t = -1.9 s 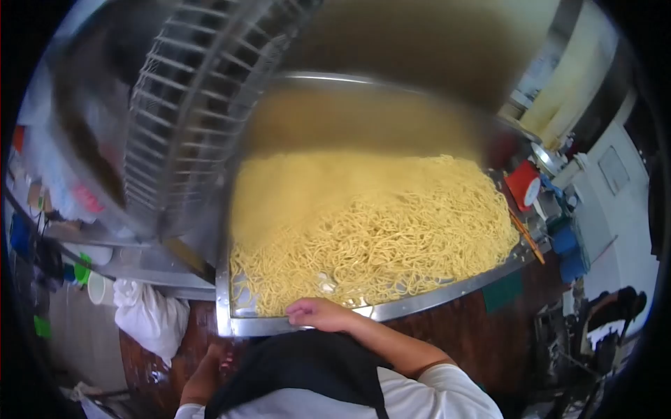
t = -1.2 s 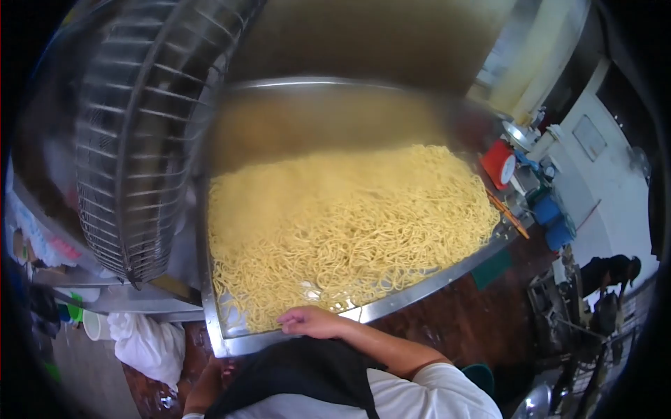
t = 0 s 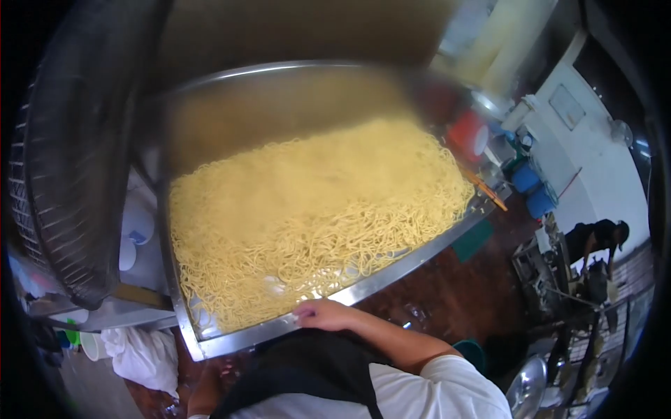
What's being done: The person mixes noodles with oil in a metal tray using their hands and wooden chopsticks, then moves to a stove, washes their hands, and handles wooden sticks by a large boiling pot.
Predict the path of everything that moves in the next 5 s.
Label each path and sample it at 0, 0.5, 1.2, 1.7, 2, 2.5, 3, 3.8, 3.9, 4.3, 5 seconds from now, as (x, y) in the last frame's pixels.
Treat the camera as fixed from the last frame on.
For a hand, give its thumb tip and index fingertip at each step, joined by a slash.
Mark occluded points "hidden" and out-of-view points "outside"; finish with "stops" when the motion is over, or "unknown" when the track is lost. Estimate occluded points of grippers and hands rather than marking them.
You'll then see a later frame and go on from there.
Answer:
round metal bowl: hidden hidden (497, 171) (497, 171) (494, 168) (519, 168) (532, 164) (523, 141) stops
metal ladle: hidden hidden hidden hidden (494, 168) (525, 175) (535, 165) (526, 141) stops
left hand: (221, 347)/(226, 352) (308, 351)/(304, 356) (505, 176)/(498, 173) (492, 170)/(487, 169) (493, 163)/(489, 162) (516, 159)/(513, 158) (534, 156)/(527, 157) (524, 140)/(519, 138) (523, 142)/(517, 140) (524, 142)/(519, 142) (525, 143)/(521, 144)
right hand: (298, 322)/(294, 313) (464, 241)/(461, 242) (517, 244)/(515, 245) (532, 248)/(530, 249) (537, 220)/(534, 220) (531, 170)/(524, 173) (538, 166)/(535, 168) (523, 148)/(521, 150) (519, 146)/(517, 148) (512, 139)/(511, 141) (507, 136)/(507, 137)

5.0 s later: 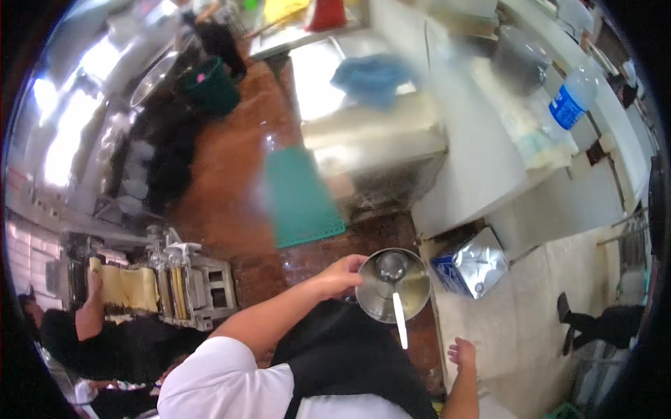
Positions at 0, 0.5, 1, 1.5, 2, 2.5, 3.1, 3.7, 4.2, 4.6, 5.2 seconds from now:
round metal bowl: (393, 285) (380, 282) (397, 279) (411, 281) (404, 290) (384, 295) (378, 305) (371, 306) stops
metal ladle: (397, 296) (383, 293) (403, 286) (416, 286) (406, 295) (390, 300) (383, 311) (375, 313) stops
blue and silver oil tin: (471, 264) (471, 264) (471, 264) (466, 268) (454, 274) (436, 283) (433, 287) (428, 289) stops
left hand: (366, 281)/(373, 263) (359, 278)/(367, 262) (375, 277)/(377, 262) (394, 280)/(393, 267) (387, 288)/(386, 275) (375, 291)/(375, 281) (363, 300)/(363, 289) (356, 301)/(357, 289) stops
right hand: (459, 338)/(456, 340) (445, 345)/(444, 351) (473, 277)/(481, 271) (473, 272)/(478, 274) (450, 291)/(455, 294) (425, 302)/(429, 305) (412, 306)/(416, 309) (400, 310)/(404, 312) (395, 313)/(399, 313) stops

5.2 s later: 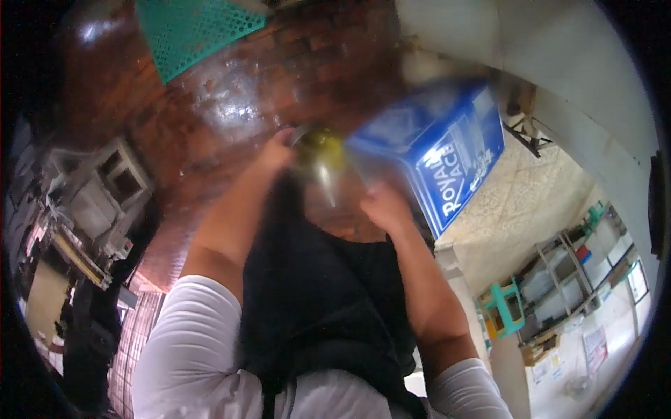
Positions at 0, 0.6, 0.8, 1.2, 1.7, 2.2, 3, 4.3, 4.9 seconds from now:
round metal bowl: (318, 153) (318, 153) (318, 153) (317, 152) (318, 152) (320, 153) (387, 151) (25, 227) hidden
metal ladle: (324, 173) (324, 174) (323, 174) (323, 173) (324, 174) (325, 175) (396, 173) hidden hidden
blue and silver oil tin: (428, 150) (428, 150) (428, 151) (428, 149) (429, 150) (431, 151) (488, 144) (504, 125) (504, 125)
left hand: (295, 154)/(297, 130) (295, 153)/(299, 127) (295, 153)/(299, 129) (290, 154)/(296, 129) (297, 151)/(302, 124) (295, 150)/(301, 124) (352, 146)/(354, 116) (28, 241)/(26, 180) unknown
right hand: (364, 201)/(371, 194) (364, 201)/(372, 193) (366, 200)/(373, 191) (367, 200)/(373, 193) (369, 199)/(376, 192) (376, 201)/(382, 195) (474, 190)/(480, 188) (384, 247)/(406, 218) (282, 115)/(308, 160)

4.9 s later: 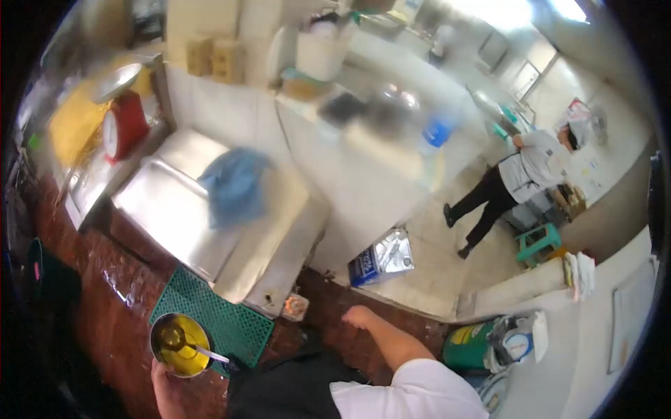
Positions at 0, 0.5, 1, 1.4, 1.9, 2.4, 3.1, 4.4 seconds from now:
round metal bowl: (180, 345) (94, 271) (71, 203) (79, 182) (82, 173) stops
metal ladle: (195, 348) (96, 269) (70, 196) (73, 178) (76, 169) (83, 169) (78, 173) hidden
left hand: (169, 365)/(165, 341) (88, 293)/(97, 277) (62, 218)/(72, 211) (69, 193)/(76, 189) (76, 184)/(80, 181) (82, 184)/(85, 183) (52, 190)/(54, 189) (38, 263)/(40, 270)
right hand: (342, 319)/(351, 322) (297, 359)/(302, 364) (250, 346)/(255, 352) (211, 338)/(211, 346) (155, 260)/(159, 269) (137, 242)/(143, 252) (122, 247)/(130, 256) (33, 203)/(38, 203)

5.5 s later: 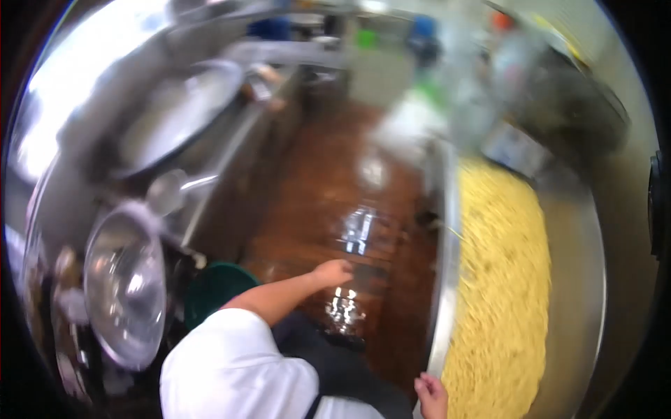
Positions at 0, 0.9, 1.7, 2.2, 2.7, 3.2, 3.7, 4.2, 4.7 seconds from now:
pair of long wooden chopsticks: outside outside outside outside outside (541, 400) (528, 346) (519, 336) (513, 292)
pile of yellow noodles: (498, 293) (498, 293) (498, 293) (481, 329) (507, 315) (494, 290) (501, 273) (498, 272) (496, 272)
left hand: (350, 275)/(348, 267) (510, 260)/(511, 256) (528, 227)/(530, 227) (516, 275)/(515, 273) (584, 207)/(580, 212) (510, 270)/(507, 269) (509, 268)/(526, 262) (486, 254)/(499, 256) (478, 224)/(483, 222)
right hand: (420, 377)/(421, 374) (464, 380)/(461, 380) (464, 368)/(465, 371) outside outside outside (539, 374)/(541, 375) (523, 351)/(526, 351) (518, 297)/(521, 297)

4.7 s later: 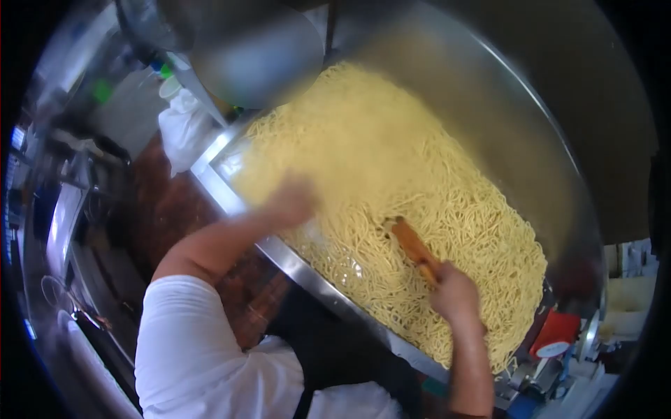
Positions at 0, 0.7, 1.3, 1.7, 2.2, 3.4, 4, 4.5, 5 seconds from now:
pair of long wooden chopsticks: (430, 267) (509, 320) (538, 350) (531, 331) (533, 366) (555, 362) (546, 379) hidden hidden
pile of yellow noodles: (388, 215) (453, 240) (446, 243) (450, 247) (467, 256) (499, 306) (477, 302) (443, 283) (443, 283)
left hand: (311, 213)/(316, 197) (512, 215)/(506, 196) (500, 261)/(499, 245) (438, 260)/(435, 231) (435, 252)/(437, 219) (484, 351)/(478, 331) (490, 307)/(486, 284) unknown
right hand: (440, 286)/(444, 275) (484, 329)/(483, 324) (526, 399)/(534, 392) (510, 342)/(513, 335) (521, 384)/(525, 381) (540, 364)/(540, 359) (543, 407)/(548, 397) unknown

